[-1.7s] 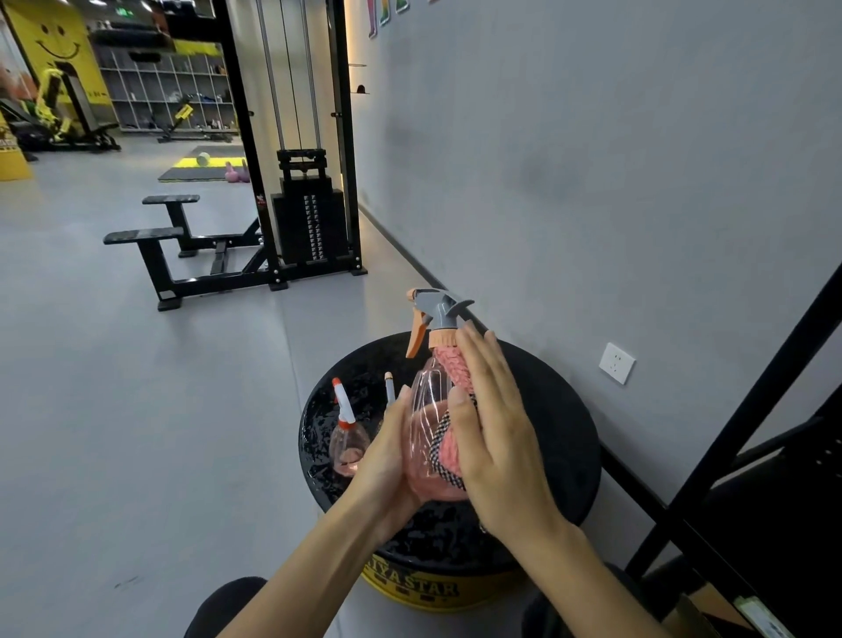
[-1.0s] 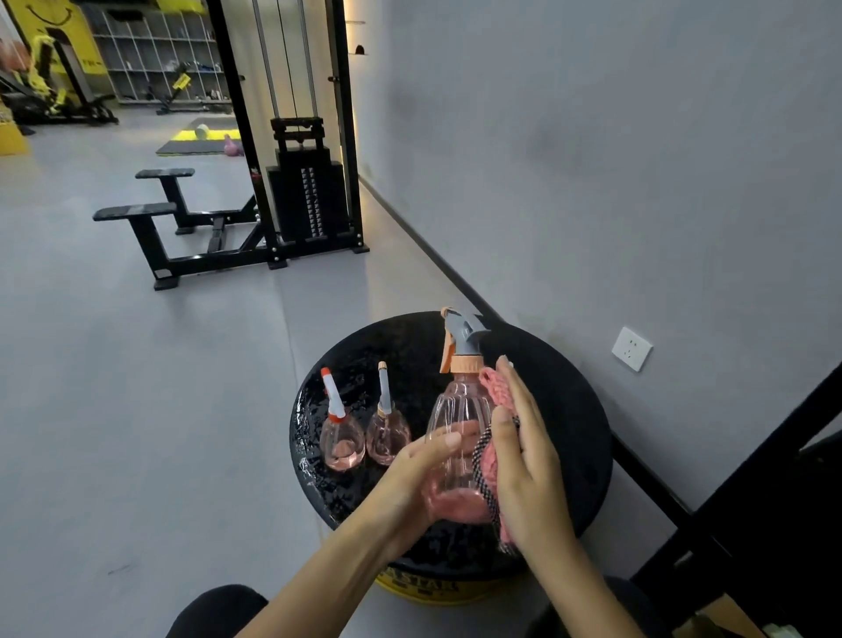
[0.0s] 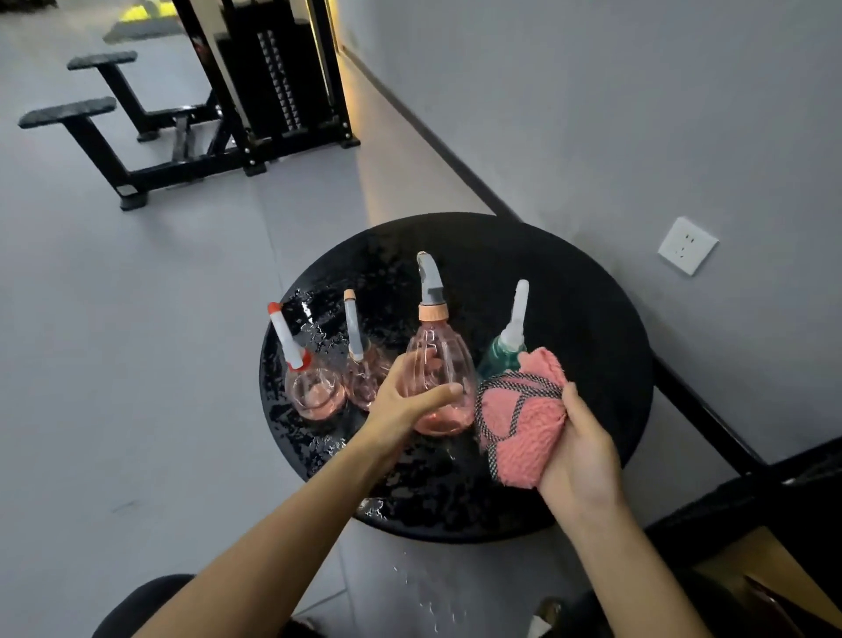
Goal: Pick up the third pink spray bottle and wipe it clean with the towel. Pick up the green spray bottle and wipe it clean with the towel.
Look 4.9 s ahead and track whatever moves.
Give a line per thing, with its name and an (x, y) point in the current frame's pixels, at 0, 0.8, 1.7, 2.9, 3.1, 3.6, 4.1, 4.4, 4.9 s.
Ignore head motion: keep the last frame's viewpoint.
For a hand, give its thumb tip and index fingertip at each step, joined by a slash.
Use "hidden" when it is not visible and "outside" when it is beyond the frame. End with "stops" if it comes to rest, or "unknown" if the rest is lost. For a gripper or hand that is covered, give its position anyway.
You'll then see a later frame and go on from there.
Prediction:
green spray bottle with white trigger: (505, 346) (505, 346) (515, 358) (522, 370) (515, 358) (472, 331) (344, 336) (329, 379) (293, 379)
pink towel with checkered trim: (522, 418) (583, 388) (606, 389) (629, 385) (624, 388) (590, 290) (370, 359) (323, 397) (257, 554)
left hand: (465, 394)/(439, 357) (455, 404)/(438, 351) (514, 400)/(480, 349) (532, 411)/(511, 373) (519, 395)/(504, 359) (456, 331)/(495, 318) (305, 302)/(450, 285) (293, 325)/(452, 287) (236, 315)/(437, 320)
right hand: (562, 380)/(523, 354) (624, 381)/(585, 358) (647, 375)/(605, 341) (679, 371)/(641, 330) (683, 366)/(633, 326) (609, 242)/(615, 163) (358, 452)/(371, 226) (270, 505)/(353, 147) unknown

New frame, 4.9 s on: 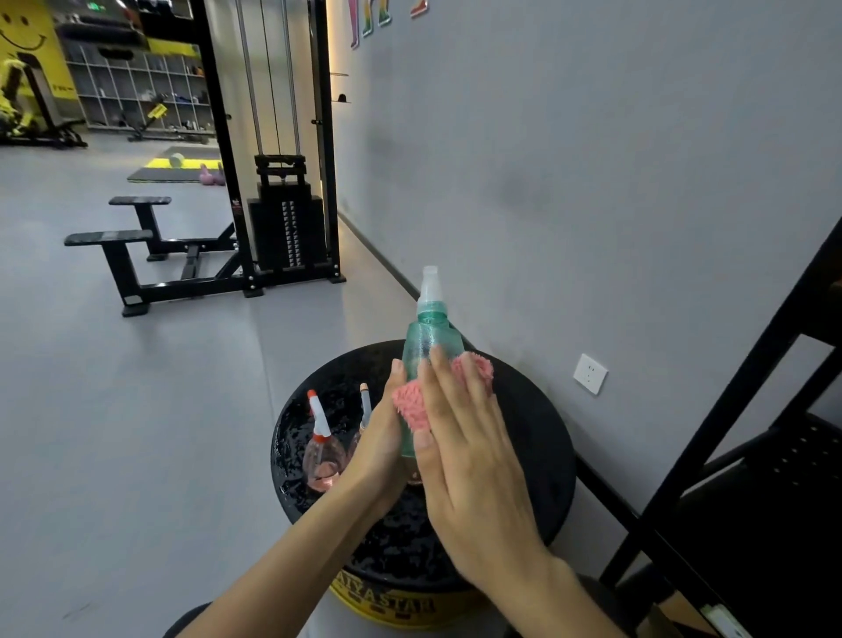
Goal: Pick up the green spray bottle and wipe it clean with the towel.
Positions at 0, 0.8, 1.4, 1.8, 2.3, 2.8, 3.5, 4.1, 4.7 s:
green spray bottle with white trigger: (433, 372) (440, 382) (437, 387) (425, 383) (421, 383) (415, 382) (414, 385) stops
pink towel with checkered trim: (442, 393) (442, 355) (439, 358) (434, 384) (433, 410) (424, 405) (427, 408) (424, 395) (424, 413)
left hand: (405, 360)/(456, 373) (419, 371)/(470, 375) (411, 375)/(459, 375) (395, 370)/(445, 374) (393, 374)/(443, 387) (392, 373)/(431, 372) (389, 377)/(440, 391) (385, 373)/(432, 377) (394, 373)/(435, 378)
right hand: (421, 420)/(426, 352) (432, 364)/(445, 300) (433, 366)/(451, 302) (416, 404)/(424, 338) (414, 440)/(421, 369) (406, 434)/(409, 365) (412, 434)/(416, 364) (408, 419)/(410, 352) (413, 439)/(417, 366)

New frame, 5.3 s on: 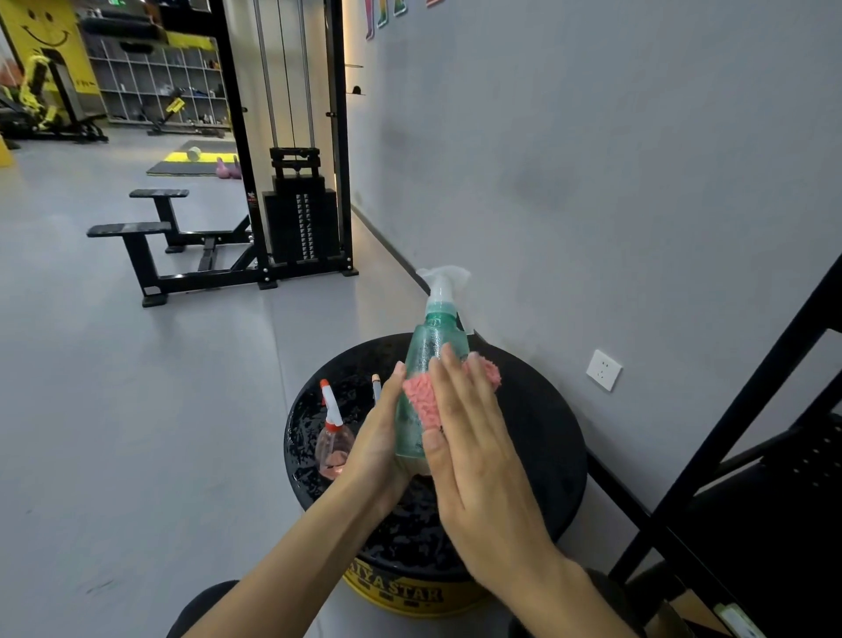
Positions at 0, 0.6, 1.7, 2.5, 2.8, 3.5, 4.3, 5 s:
green spray bottle with white trigger: (435, 375) (435, 378) (427, 392) (425, 396) (431, 392) (434, 386) (434, 382) (435, 393)
pink towel with checkered trim: (446, 393) (441, 405) (440, 372) (436, 401) (442, 360) (445, 361) (441, 398) (451, 395)
left hand: (411, 365)/(453, 372) (404, 367)/(447, 375) (398, 380)/(446, 383) (393, 386)/(441, 388) (409, 382)/(452, 388) (416, 388)/(460, 395) (404, 373)/(455, 377) (404, 385)/(453, 386)
right hand: (430, 420)/(438, 350) (425, 439)/(430, 364) (424, 393)/(435, 330) (420, 423)/(428, 353) (433, 373)/(443, 314) (437, 376)/(445, 316) (421, 427)/(427, 353) (446, 404)/(449, 345)

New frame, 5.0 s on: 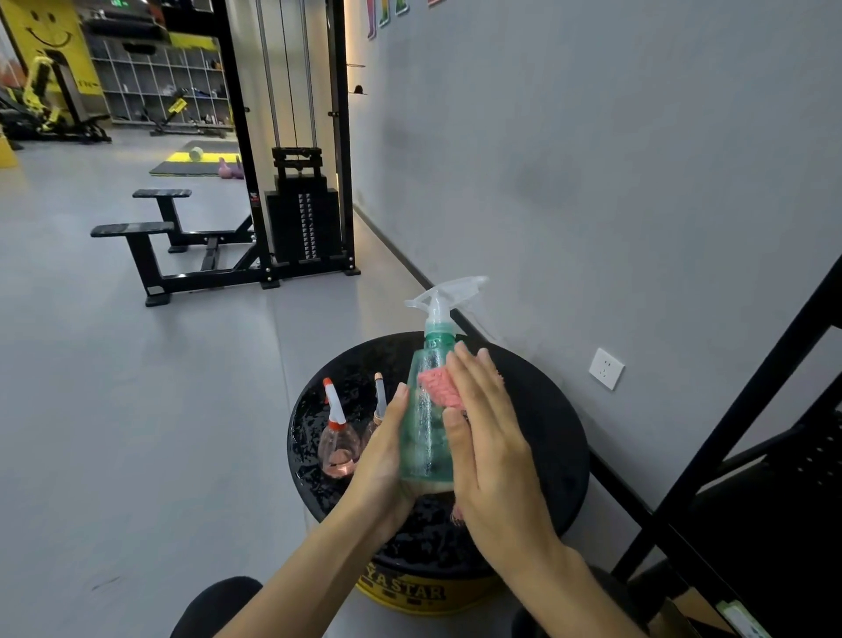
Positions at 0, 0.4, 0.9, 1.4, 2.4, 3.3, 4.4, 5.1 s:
green spray bottle with white trigger: (438, 391) (451, 406) (451, 397) (448, 402) (445, 406) (439, 396) (438, 405) (444, 405)
pink towel with checkered trim: (454, 392) (453, 279) (444, 298) (443, 300) (449, 302) (452, 288) (449, 307) (452, 305)
left hand: (408, 382)/(456, 384) (414, 390)/(459, 392) (412, 393)/(467, 392) (448, 403)/(473, 402) (432, 409)/(466, 405) (426, 404)/(462, 403) (419, 405)/(461, 407) (425, 410)/(466, 412)
right hand: (449, 401)/(452, 342) (444, 276)/(444, 235) (419, 326)/(417, 273) (424, 329)/(417, 268) (432, 330)/(425, 275) (434, 309)/(422, 261) (421, 336)/(403, 291) (422, 328)/(409, 284)

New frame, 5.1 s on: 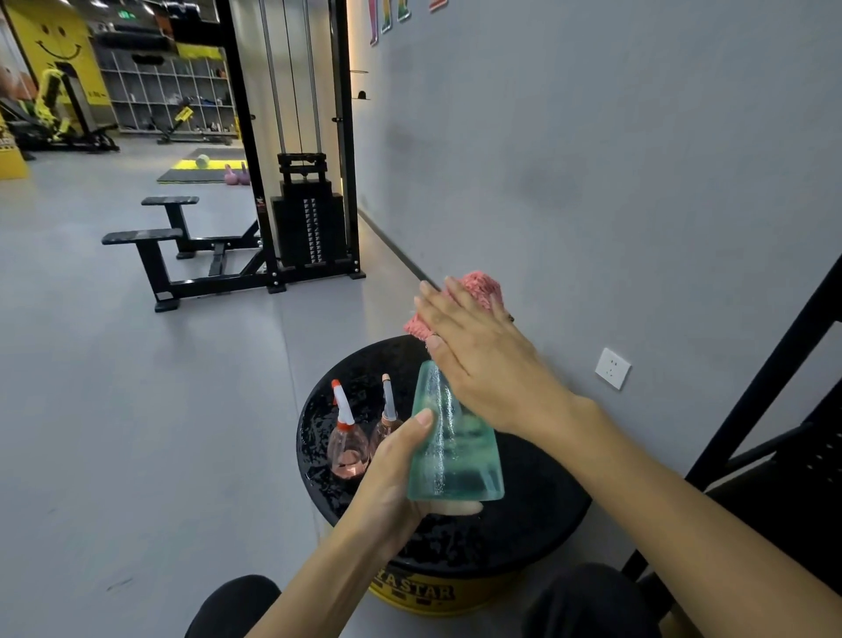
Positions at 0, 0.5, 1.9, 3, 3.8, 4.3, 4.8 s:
pink towel with checkered trim: (459, 305) (462, 307) (460, 303) (456, 298) (470, 316) (494, 343) (487, 356)
left hand: (434, 407)/(474, 409) (435, 413)/(475, 413) (445, 401)/(471, 400) (434, 406)/(475, 403) (452, 420)/(486, 415) (448, 423)/(465, 415) (435, 400)/(471, 403)
right hand: (430, 327)/(416, 285) (430, 326)/(420, 288) (425, 329)/(411, 291) (429, 320)/(429, 274) (457, 297)/(448, 277) (506, 302)/(484, 277) (477, 357)/(456, 322)

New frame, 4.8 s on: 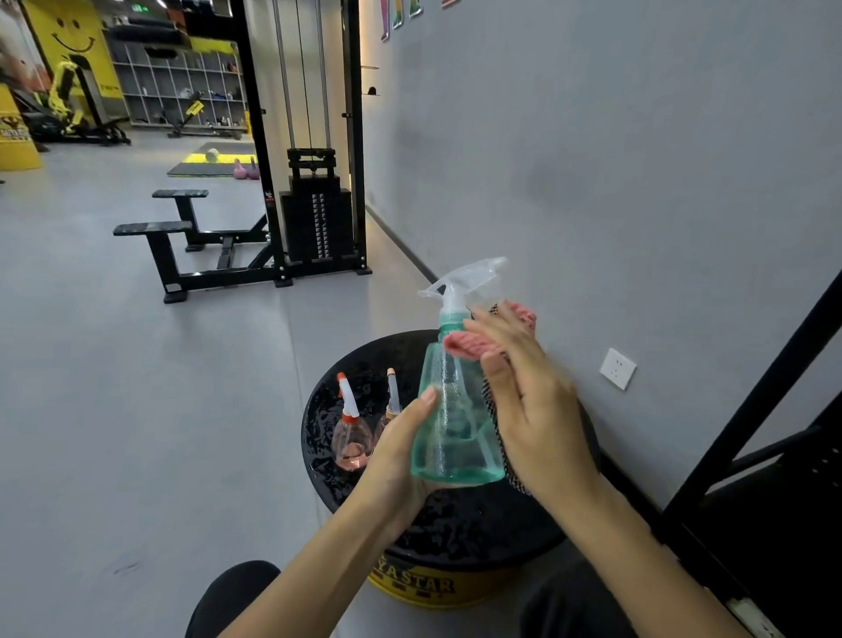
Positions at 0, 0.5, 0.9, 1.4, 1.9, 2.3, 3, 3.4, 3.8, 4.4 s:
green spray bottle with white trigger: (457, 387) (445, 380) (442, 381) (448, 388) (453, 387) (443, 380) (444, 381) (434, 376) (446, 374) (446, 377)
pink towel with checkered trim: (493, 349) (465, 395) (456, 381) (458, 364) (465, 359) (459, 397) (459, 374) (451, 387) (455, 344) (458, 348)
left hand: (441, 391)/(476, 395) (415, 380)/(463, 383) (414, 381)/(461, 379) (422, 384)/(470, 381) (429, 387)/(470, 390) (415, 384)/(462, 383) (422, 384)/(465, 388) (413, 379)/(456, 388) (424, 375)/(465, 384) (421, 375)/(463, 380)
right hand: (484, 348)/(464, 315) (451, 420)/(452, 354) (442, 405)/(444, 337) (450, 380)/(456, 317) (459, 375)/(464, 312) (443, 421)/(445, 351) (449, 392)/(448, 331) (440, 407)/(439, 344) (451, 353)/(448, 302) (457, 359)/(452, 311)

